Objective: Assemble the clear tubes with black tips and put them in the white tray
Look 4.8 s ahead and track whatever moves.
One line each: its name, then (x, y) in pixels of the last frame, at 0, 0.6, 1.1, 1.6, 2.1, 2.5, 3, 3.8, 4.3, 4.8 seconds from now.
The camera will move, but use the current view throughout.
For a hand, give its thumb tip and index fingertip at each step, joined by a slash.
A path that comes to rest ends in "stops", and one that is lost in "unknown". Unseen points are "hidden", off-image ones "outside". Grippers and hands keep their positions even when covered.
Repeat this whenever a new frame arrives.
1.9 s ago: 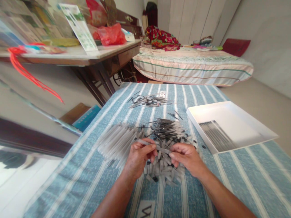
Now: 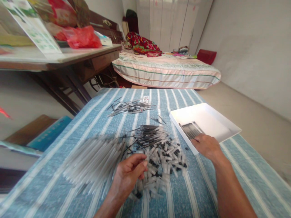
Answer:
left hand: (148, 163)/(147, 160) (149, 165)/(149, 161) (150, 166)/(150, 163) (141, 162)/(142, 159) (146, 166)/(145, 168) (132, 157)/(134, 156) (128, 160)/(127, 158) (130, 167)/(128, 169) (132, 168)/(130, 172) (135, 164)/(134, 168)
right hand: (192, 139)/(196, 147) (193, 141)/(194, 147) (193, 141)/(195, 146) (195, 136)/(196, 138) (176, 144)/(177, 147) (164, 150)/(162, 147) (162, 149)/(161, 148) (163, 152)/(161, 153) (164, 154)/(161, 156) (167, 154)/(163, 154)

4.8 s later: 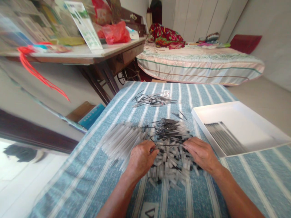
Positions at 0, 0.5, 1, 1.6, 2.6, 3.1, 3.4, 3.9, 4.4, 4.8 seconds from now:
clear pen tube with black tip: (154, 149) (156, 150) (163, 155) (163, 150) (165, 150) (169, 153) (171, 155) (173, 157) (173, 159) (170, 158)
thin black pen refill: (170, 145) (172, 147) (174, 152) hidden hidden hidden hidden hidden hidden hidden
left hand: (156, 150)/(154, 153) (159, 152)/(157, 156) (167, 158)/(168, 162) (166, 151)/(166, 148) (168, 155)/(172, 149) (172, 158)/(176, 152) (172, 160)/(177, 153) (175, 164)/(180, 156) (174, 166)/(181, 162) (173, 163)/(177, 160)
right hand: (187, 147)/(183, 147) (189, 147)/(184, 148) (185, 150)/(179, 148) (190, 148)/(185, 147) (186, 152)/(182, 146) (182, 156)/(181, 156) (182, 153)/(180, 156) (181, 154)/(179, 157) (179, 155)/(179, 159) (182, 153)/(181, 157)

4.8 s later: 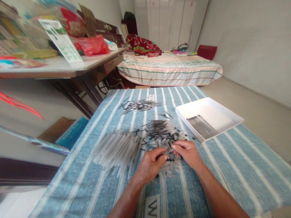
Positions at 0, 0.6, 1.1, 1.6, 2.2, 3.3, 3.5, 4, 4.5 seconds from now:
small black pen tip: hidden hidden (206, 153) (183, 153) (169, 151) (167, 152) (167, 153) (168, 155) hidden
left hand: (167, 157)/(169, 154) (164, 154)/(166, 147) (164, 153)/(166, 148) (165, 156)/(168, 151) (167, 158)/(169, 154) (167, 158)/(169, 163) (167, 159)/(169, 162) (167, 161)/(168, 166) (166, 162)/(166, 167)
right hand: (172, 146)/(172, 150) (177, 143)/(175, 146) (206, 156)/(206, 160) (184, 153)/(182, 153) (169, 151)/(169, 152) (169, 154)/(168, 154) (169, 156)/(168, 156) (168, 157)/(170, 160) (167, 157)/(170, 161)

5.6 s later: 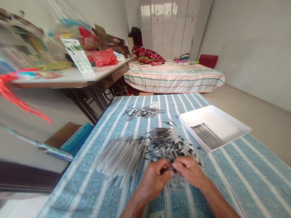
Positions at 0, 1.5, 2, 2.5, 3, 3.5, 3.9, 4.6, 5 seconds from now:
clear pen tube with black tip: (169, 168) (170, 169) (168, 167) (169, 166) (170, 166) (156, 161) (152, 157) stops
left hand: (170, 172)/(169, 177) (172, 173)/(170, 177) (170, 171)/(168, 174) (170, 169)/(171, 177) (169, 169)/(170, 174) (162, 160)/(160, 164) (157, 157)/(156, 159) stops
right hand: (172, 165)/(179, 174) (174, 163)/(181, 174) (172, 166)/(177, 172) (173, 164)/(178, 173) (174, 163)/(180, 171) (190, 143)/(190, 146) (185, 150)/(185, 153) (184, 151)/(183, 154) (183, 152)/(182, 155)

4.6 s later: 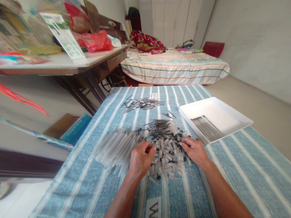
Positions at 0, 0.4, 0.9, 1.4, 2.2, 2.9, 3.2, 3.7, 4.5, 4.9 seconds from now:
clear pen tube with black tip: (150, 148) (150, 149) (148, 146) (147, 145) (147, 147) (152, 148) (153, 148) (156, 148) (160, 148) (161, 149)
left hand: (155, 148)/(153, 151) (156, 149)/(154, 151) (156, 147)/(154, 150) (154, 146)/(152, 149) (146, 141)/(144, 144) (144, 140)/(141, 141) (145, 140)/(142, 141) (150, 144)/(146, 144) (156, 146)/(153, 149) (157, 147)/(155, 150)
right hand: (181, 143)/(180, 146) (181, 144)/(180, 146) (181, 144)/(180, 146) (176, 155)/(175, 153) (174, 157)/(176, 156) (172, 157)/(176, 157) (170, 157)/(175, 158) (171, 156)/(172, 152) (174, 152)/(173, 151) (174, 152)/(174, 151)

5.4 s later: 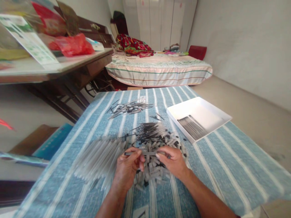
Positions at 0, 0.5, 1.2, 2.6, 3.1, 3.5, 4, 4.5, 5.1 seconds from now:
clear pen tube with black tip: (145, 154) (148, 155) (186, 125) (189, 127) hidden hidden hidden hidden hidden
clear pen tube: hidden hidden hidden hidden hidden hidden hidden (127, 153) (145, 149)
left hand: (142, 152)/(139, 155) (145, 154)/(144, 156) (148, 156)/(147, 154) unknown
right hand: (158, 156)/(157, 156) (156, 158)/(155, 160) (190, 129)/(190, 132) (188, 132)/(188, 135) (194, 128)/(191, 131) (197, 128)/(194, 129) (175, 153)/(172, 152) (175, 153)/(172, 151) (174, 150)/(170, 148)

